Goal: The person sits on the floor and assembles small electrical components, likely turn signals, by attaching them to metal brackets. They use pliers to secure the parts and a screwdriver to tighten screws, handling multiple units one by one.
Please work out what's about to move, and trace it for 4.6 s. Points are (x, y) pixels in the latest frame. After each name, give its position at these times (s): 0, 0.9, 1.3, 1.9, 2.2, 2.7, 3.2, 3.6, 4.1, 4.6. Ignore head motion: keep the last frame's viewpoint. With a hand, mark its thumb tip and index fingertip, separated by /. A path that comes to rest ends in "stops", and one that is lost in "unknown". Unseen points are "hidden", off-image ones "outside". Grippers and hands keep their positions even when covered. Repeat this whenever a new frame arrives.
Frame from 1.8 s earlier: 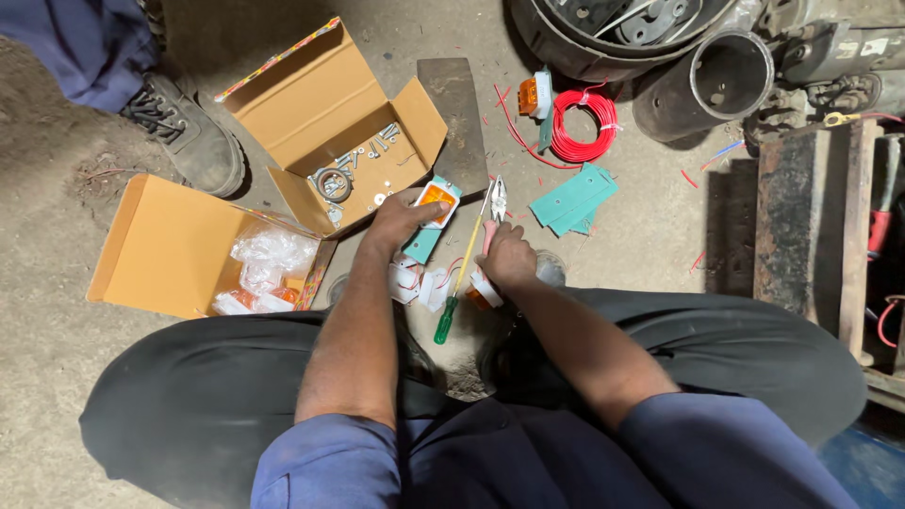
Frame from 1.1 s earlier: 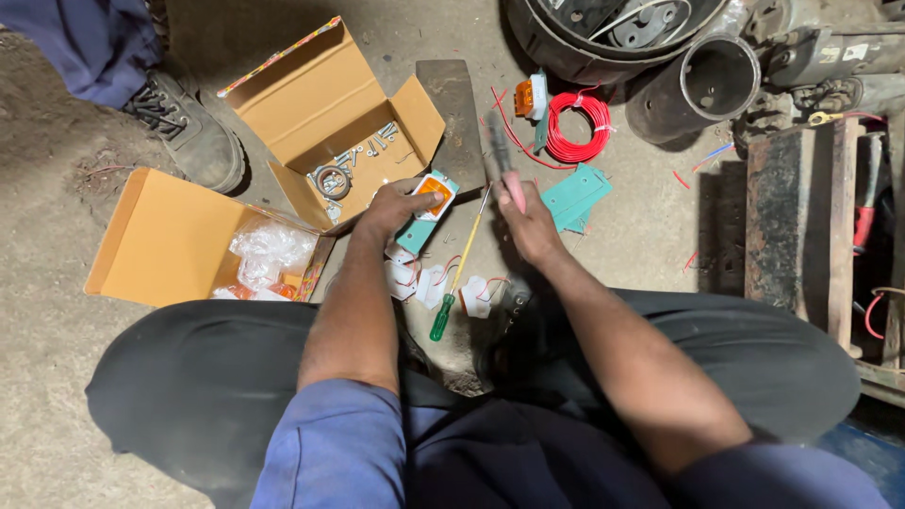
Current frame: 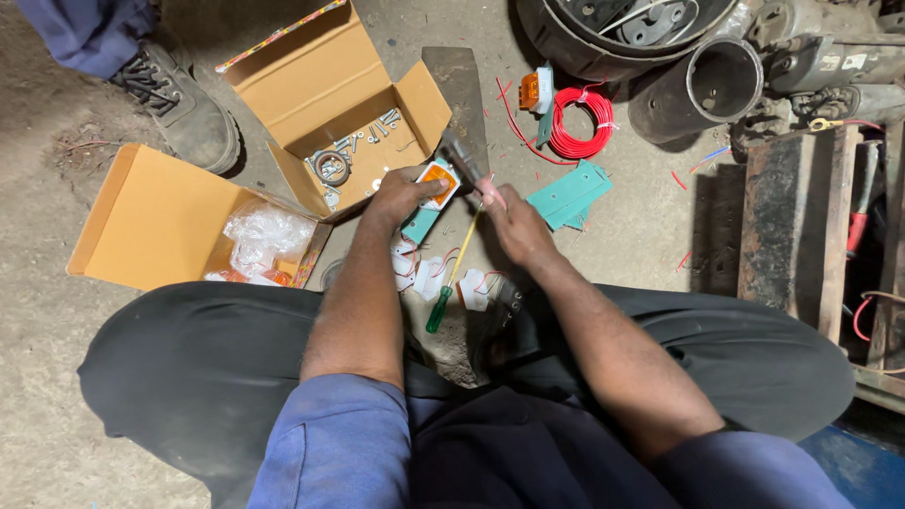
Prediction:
pink-handled pliers: (477, 177) (476, 187) (470, 187) (480, 166) (480, 184) (452, 131) (435, 144) (438, 137) (483, 183) (489, 168)
right hand: (488, 196)/(492, 195) (488, 201)/(497, 204) (483, 194)/(493, 193) (489, 182)/(499, 178) (489, 198)/(501, 194) (465, 172)/(467, 156) (463, 176)/(457, 157) (459, 172)/(460, 152) (496, 202)/(503, 204) (490, 181)/(494, 185)

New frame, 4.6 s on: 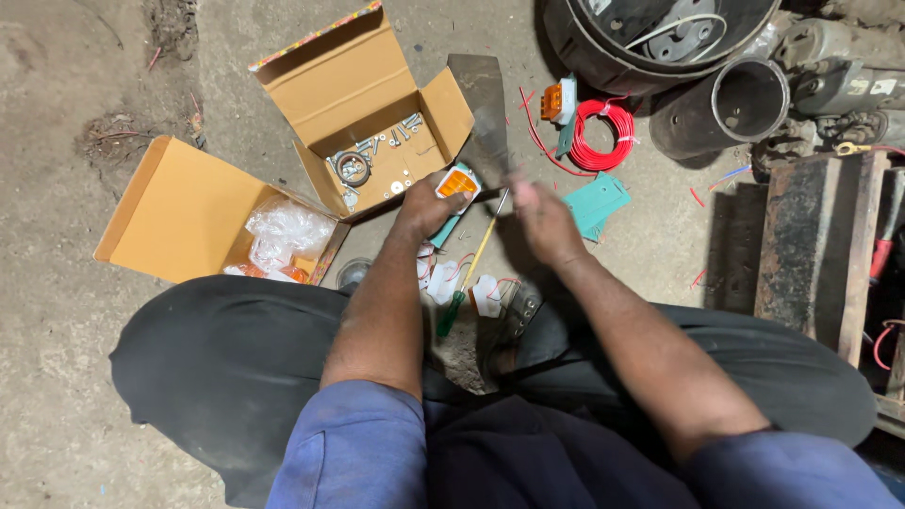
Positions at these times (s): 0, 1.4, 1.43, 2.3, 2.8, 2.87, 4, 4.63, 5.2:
amber indicator light on teal bracket: (454, 192) (447, 174) (446, 171) (492, 155) (482, 141) (478, 139) (456, 162) (460, 188) (460, 180)
pink-handled pliers: (512, 177) (539, 219) (538, 219) (543, 255) stops
left hand: (467, 197)/(455, 180) (455, 175)/(445, 150) (456, 172)/(446, 149) (479, 164)/(469, 125) (470, 149)/(473, 138) (468, 147)/(472, 137) (459, 181)/(450, 156) (460, 205)/(455, 180) (463, 199)/(457, 174)
right hand: (510, 190)/(514, 193) (538, 225)/(554, 231) (536, 229)/(552, 232) (531, 154)/(523, 153) (486, 169)/(479, 173) (482, 171)/(478, 178) (498, 175)/(490, 170) (461, 242)/(464, 239) (485, 170)/(482, 172)

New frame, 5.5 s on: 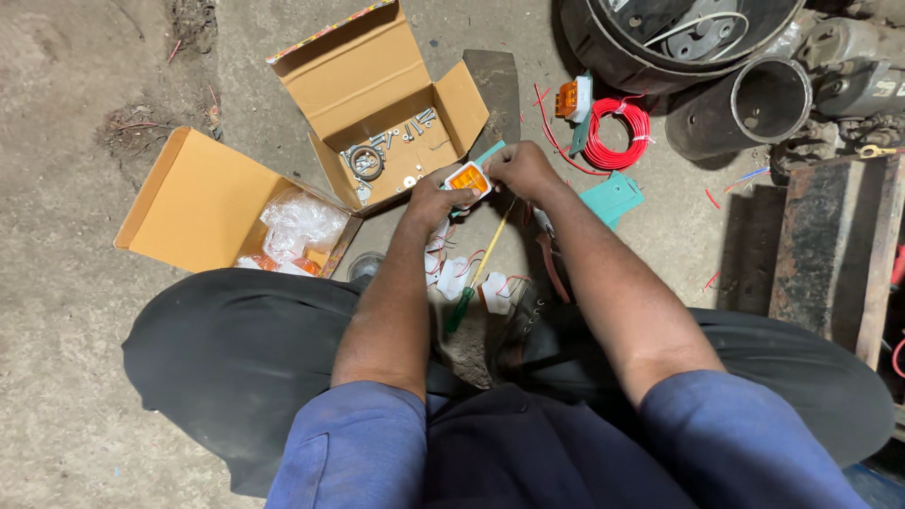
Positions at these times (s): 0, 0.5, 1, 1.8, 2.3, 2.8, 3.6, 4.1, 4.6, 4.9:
pink-handled pliers: (549, 254) (549, 254) (559, 209) (519, 169) (510, 179) (511, 182) (473, 134) (494, 121) (510, 184) (512, 192)
right hand: (486, 169)/(489, 176) (523, 164)/(537, 172) (555, 226)/(580, 220) (519, 186)/(524, 188) (513, 192)/(522, 192) (512, 198)/(529, 200) (491, 174)/(495, 157) (498, 162)/(503, 152) (518, 203)/(533, 204) (519, 209)/(532, 209)

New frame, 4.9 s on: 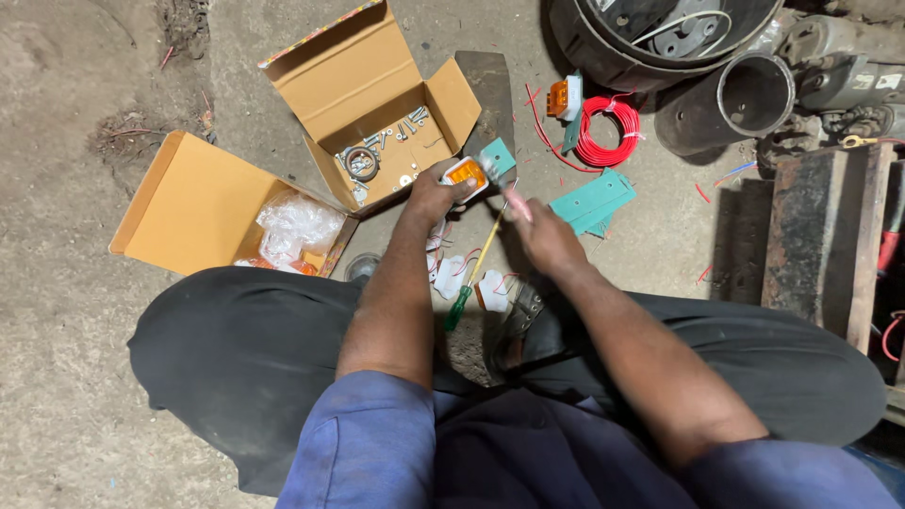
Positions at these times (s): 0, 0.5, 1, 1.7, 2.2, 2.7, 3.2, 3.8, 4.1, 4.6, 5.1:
amber indicator light on teal bracket: (474, 173) (474, 170) (471, 169) (468, 163) (498, 150) (533, 177) (536, 150) (564, 115) (567, 111) (564, 112) (544, 117)
pink-handled pliers: (508, 189) (511, 176) (518, 156) (528, 159) hidden hidden hidden hidden hidden hidden hidden
green-handled screwdriver with yellow shaft: (474, 270) (474, 270) (474, 270) (474, 270) (474, 270) (472, 239) (478, 222) (499, 217) (513, 228) (514, 219) (479, 224)
left hand: (476, 184)/(467, 166) (475, 183)/(466, 164) (474, 180)/(467, 162) (469, 173)/(461, 154) (497, 164)/(488, 144) (456, 281)/(453, 275) (453, 284)/(452, 274) (444, 276)/(423, 241) (450, 283)/(434, 253) (436, 276)/(450, 276) (412, 262)/(423, 264)
right hand: (514, 209)/(526, 209) (519, 199)/(532, 203) (522, 191)/(533, 193) (532, 190)/(539, 190) (526, 162)/(520, 165) (521, 170)/(522, 170) (514, 153)/(534, 135) (530, 128)/(570, 105) (528, 121)/(568, 109) (525, 125)/(563, 107) (510, 133)/(548, 108)

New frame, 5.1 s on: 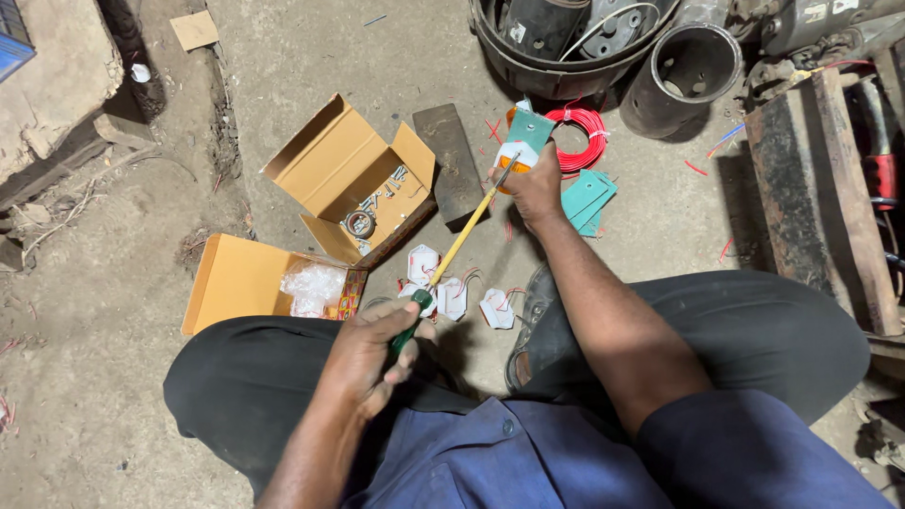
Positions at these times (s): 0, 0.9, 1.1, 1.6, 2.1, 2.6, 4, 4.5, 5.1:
amber indicator light on teal bracket: (520, 148) (508, 158) (507, 156) (507, 151) (509, 145) (509, 145) (455, 229) (447, 245) (451, 241)
green-handled screwdriver with yellow shaft: (445, 260) (435, 265) (428, 252) (439, 249) (443, 251) (440, 264) (405, 295) (388, 300) (390, 292)
left hand: (411, 306)/(425, 306) (410, 301)/(397, 284) (392, 316)/(387, 283) (390, 316)/(397, 287) (404, 317)/(393, 292) (405, 309)/(393, 289) (362, 335)/(373, 339) (361, 351)/(358, 332) (367, 358)/(370, 324)
right hand: (492, 172)/(523, 140) (483, 183)/(513, 152) (483, 182)/(512, 151) (480, 176)/(514, 146) (482, 170)/(515, 141) (480, 169)/(515, 138) (444, 252)/(468, 212) (439, 271)/(458, 233) (443, 269)/(464, 229)

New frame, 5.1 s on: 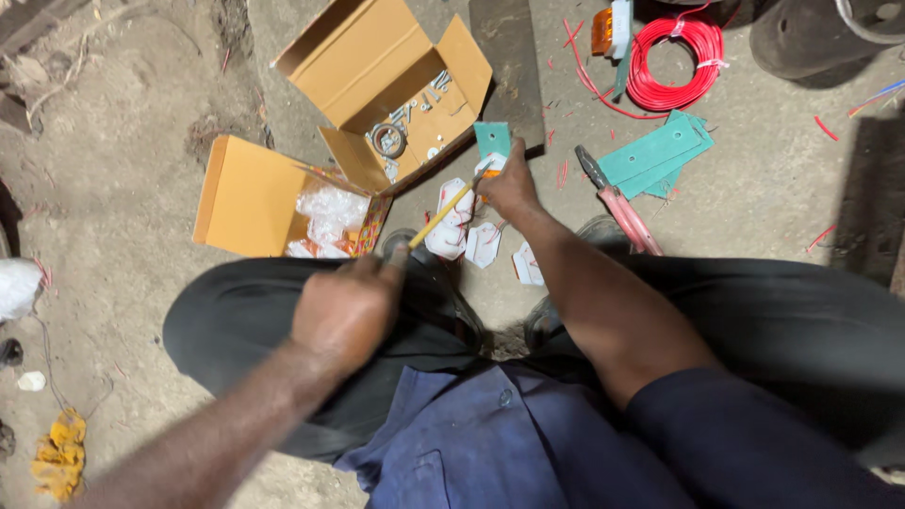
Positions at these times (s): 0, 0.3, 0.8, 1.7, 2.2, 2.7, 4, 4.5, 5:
amber indicator light on teal bracket: (492, 153) (493, 147) (496, 147) (498, 145) (503, 145) stops
green-handled screwdriver with yellow shaft: (426, 230) (420, 228) (427, 214) (425, 229) (424, 214) (434, 233) (436, 228) (435, 212) (442, 225)
left hand: (391, 283)/(397, 248) (387, 269)/(382, 252) (395, 278)/(398, 258) (391, 270)/(389, 260) (392, 276)/(393, 259) (411, 277)/(407, 265) (405, 268)/(407, 263) (409, 280)/(410, 266) (417, 268)/(414, 259)
right hand: (479, 184)/(509, 140) (475, 178)/(508, 134) (478, 178)/(516, 131) (482, 175)/(514, 131) (485, 177)/(511, 140) (491, 180)/(513, 141) (493, 172)/(523, 125) (488, 173)/(513, 131) (492, 178)/(514, 137)

